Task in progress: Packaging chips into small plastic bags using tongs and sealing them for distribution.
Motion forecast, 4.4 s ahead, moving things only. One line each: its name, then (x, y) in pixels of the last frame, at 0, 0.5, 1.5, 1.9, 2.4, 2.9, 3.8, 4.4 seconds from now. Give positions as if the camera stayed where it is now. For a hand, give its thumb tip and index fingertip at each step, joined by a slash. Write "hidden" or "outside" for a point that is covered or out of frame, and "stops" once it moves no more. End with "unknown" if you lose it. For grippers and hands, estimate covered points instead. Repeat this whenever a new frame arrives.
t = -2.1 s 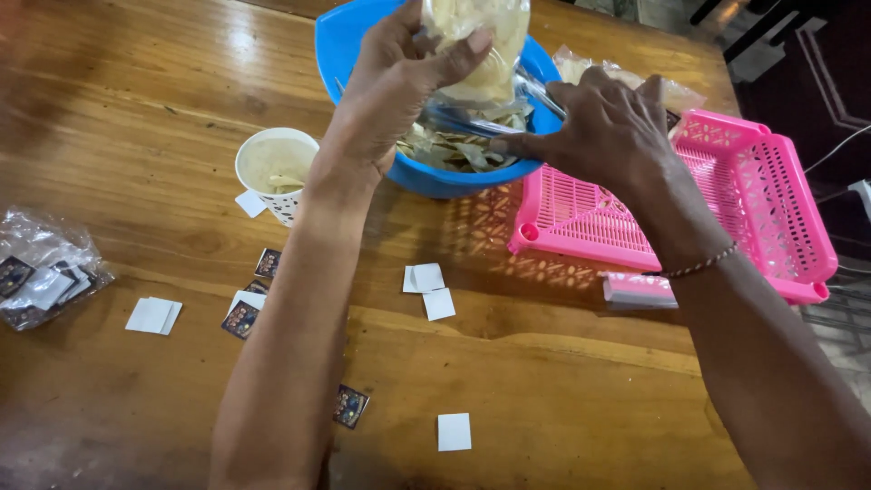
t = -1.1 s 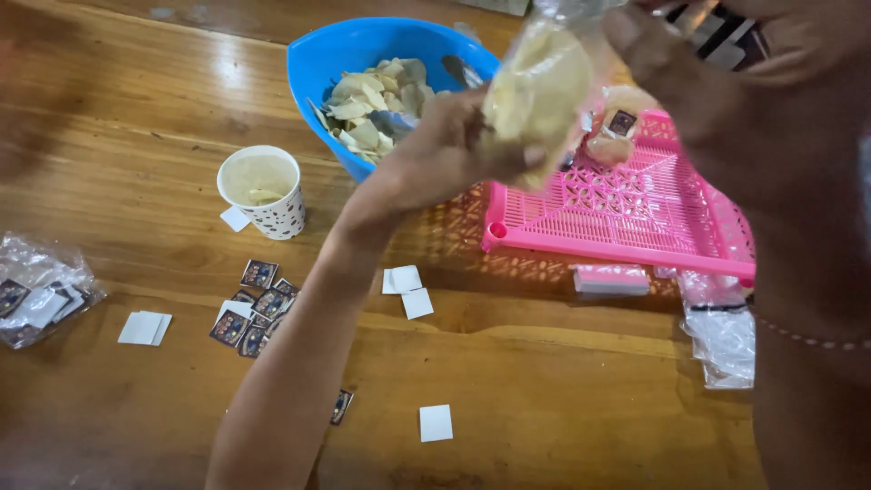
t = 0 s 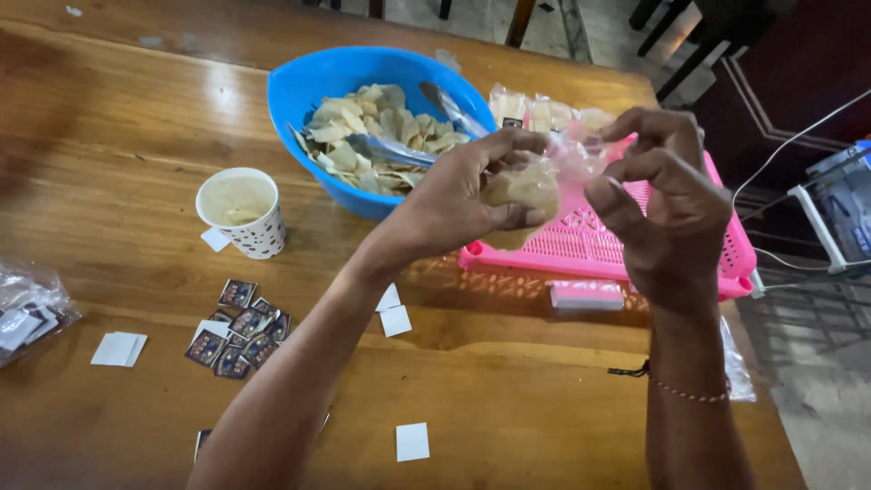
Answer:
small clear bag of chips: (528, 195) (541, 225) (495, 267) (482, 260) (484, 264) (489, 264) (497, 269) (516, 303)
left hand: (547, 220)/(550, 149) (570, 213)/(571, 179) (516, 235)/(486, 231) (503, 223)/(471, 236) (509, 227)/(446, 239) (503, 226)/(437, 228) (509, 234)/(470, 250) (519, 289)/(517, 276)
right hand: (589, 181)/(602, 183) (573, 196)/(586, 192) (527, 259)/(527, 250) (536, 246)/(536, 238) (537, 244)/(535, 235) (545, 240)/(545, 232) (527, 244)/(531, 257) (538, 277)/(549, 289)

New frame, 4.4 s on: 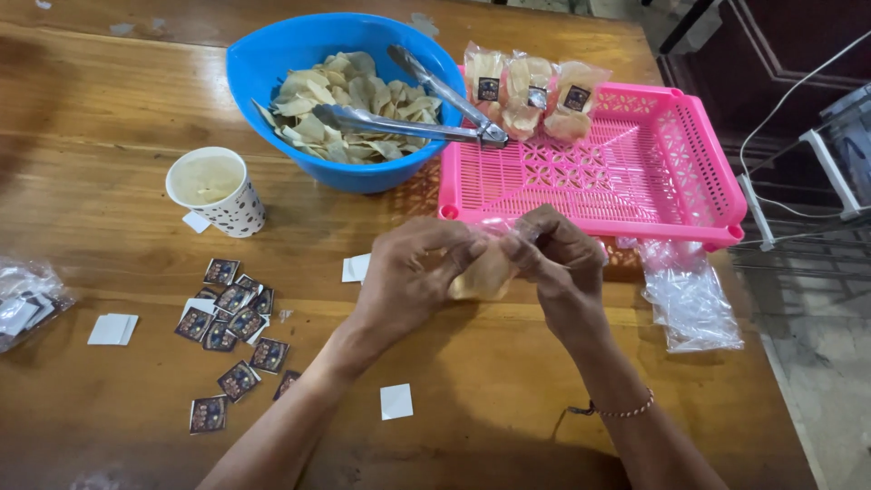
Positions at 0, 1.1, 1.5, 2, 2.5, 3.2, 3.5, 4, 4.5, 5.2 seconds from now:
small clear bag of chips: (483, 265) (492, 301) (483, 311) (485, 314) (476, 318) (482, 328) (481, 326) (486, 316) (467, 318) (467, 318)
left hand: (486, 251)/(483, 239) (480, 293)/(467, 277) (463, 302)/(466, 244) (478, 333)/(485, 290) (485, 302)/(481, 295) (496, 347)/(462, 256) (478, 370)/(477, 298) (485, 361)/(484, 287) (301, 342)/(299, 312) (270, 327)/(250, 316)
right hand: (504, 238)/(517, 249) (522, 277)/(515, 307) (512, 295)/(521, 322) (512, 292)/(504, 310) (473, 318)/(481, 288) (479, 289)/(501, 321) (498, 293)/(502, 282) (519, 274)/(514, 314) (512, 293)/(517, 299) (493, 303)/(499, 308)

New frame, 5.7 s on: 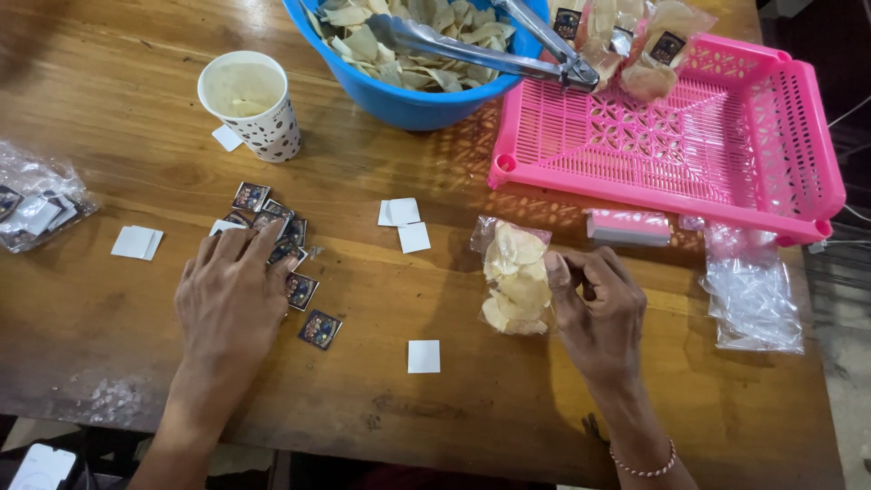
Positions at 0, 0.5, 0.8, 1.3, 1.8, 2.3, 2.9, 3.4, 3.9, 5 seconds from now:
dark square sticker label: hidden hidden (287, 257) (300, 242) (361, 249) (476, 287) (540, 261) (532, 264) stops
white square sticker paper: hidden hidden hidden (315, 246) (314, 217) stops
left hand: (292, 257)/(276, 225) (281, 258)/(286, 244) (278, 251)/(287, 243) (298, 238)/(311, 236) (356, 250)/(363, 241) (425, 299)/(501, 239) (469, 255)/(516, 202) (483, 290)/(521, 265) (477, 298)/(523, 279) (504, 285)/(518, 271)
right hand: (556, 258)/(554, 272) (558, 257)/(553, 262) (553, 257)/(549, 263) (533, 267)/(528, 272) (506, 282)/(505, 281) (476, 300)/(481, 274) (558, 261)/(550, 269) (545, 262)/(539, 271) (534, 264)/(536, 265) (533, 275)/(537, 251)

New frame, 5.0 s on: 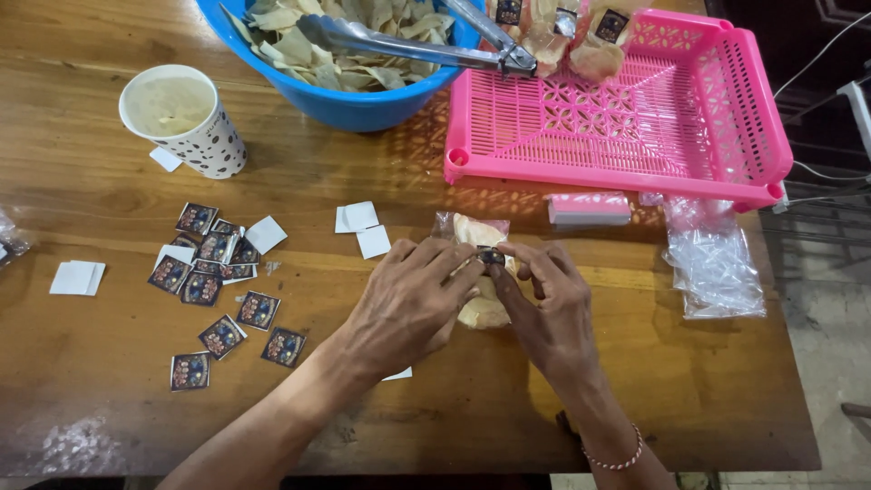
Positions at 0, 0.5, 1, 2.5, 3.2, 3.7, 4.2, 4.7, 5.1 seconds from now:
small clear bag of chips: (480, 275) (478, 275) (480, 276) (482, 274) (481, 275) (480, 274) (467, 288) stops
dark square sticker label: (491, 256) (489, 257) (488, 264) (484, 264) (482, 263) (482, 264) (471, 275) stops
left hand: (468, 285)/(480, 270) (476, 284)/(484, 264) (476, 289)/(476, 274) (471, 301)/(480, 266) (473, 301)/(477, 267) (482, 296)/(468, 251) (474, 284)/(435, 193) (475, 284)/(451, 207) (472, 287)/(441, 199)
right hand: (498, 272)/(499, 247) (497, 272)/(495, 248) (503, 270)/(499, 250) (487, 252)/(491, 240) (479, 267)/(489, 242) (490, 257)/(501, 241) (512, 246)/(508, 232) (486, 255)/(507, 219) (480, 272)/(491, 258)

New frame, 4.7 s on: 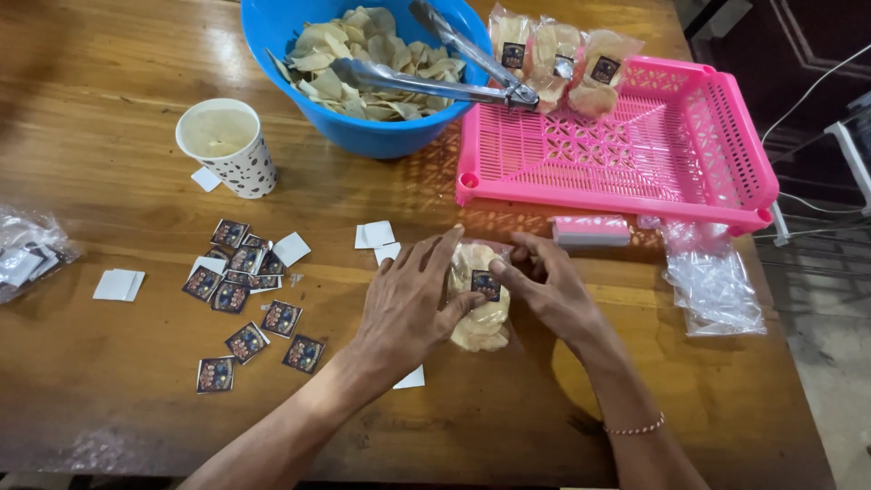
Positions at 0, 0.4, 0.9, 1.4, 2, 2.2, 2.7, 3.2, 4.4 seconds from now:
small clear bag of chips: (479, 297) (476, 295) (478, 297) (487, 305) (499, 297) (496, 300) (493, 303) (492, 300) (641, 83)
dark square sticker label: (485, 286) (483, 285) (481, 288) (493, 306) (499, 326) (497, 329) (489, 332) (490, 324) (647, 80)
left hand: (485, 298)/(462, 227) (482, 300)/(453, 219) (484, 293)/(431, 199) (474, 282)/(452, 201) (492, 277)/(488, 195) (492, 279)/(492, 204) (488, 279)/(488, 210) (479, 275)/(470, 202) (466, 274)/(468, 228)
right hand: (495, 273)/(514, 241) (489, 288)/(499, 276) (488, 284)/(500, 278) (501, 288)/(507, 283) (495, 331)/(512, 241) (491, 333)/(503, 281) (490, 349)/(508, 277) (485, 321)/(497, 281) (643, 76)/(656, 88)

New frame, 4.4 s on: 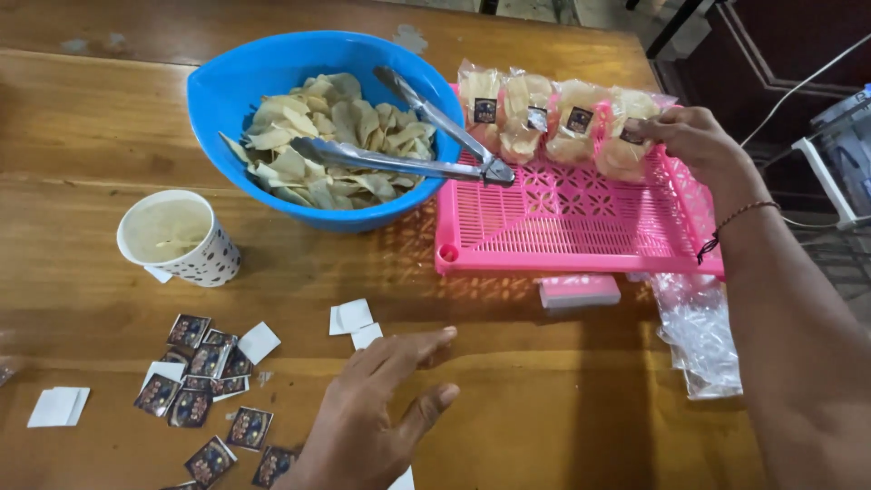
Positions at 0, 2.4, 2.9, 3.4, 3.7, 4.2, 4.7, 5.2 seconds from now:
empty clear plastic bag: hidden (693, 332) (698, 341) (724, 345) (711, 345) (688, 317) (619, 262) (627, 253)
right hand: (629, 126)/(643, 137) (701, 317)/(703, 303) (718, 318)/(719, 314) (771, 312)/(766, 322) (716, 320)/(718, 319) (733, 311)/(689, 310) (813, 320)/(658, 271) (719, 293)/(699, 295)

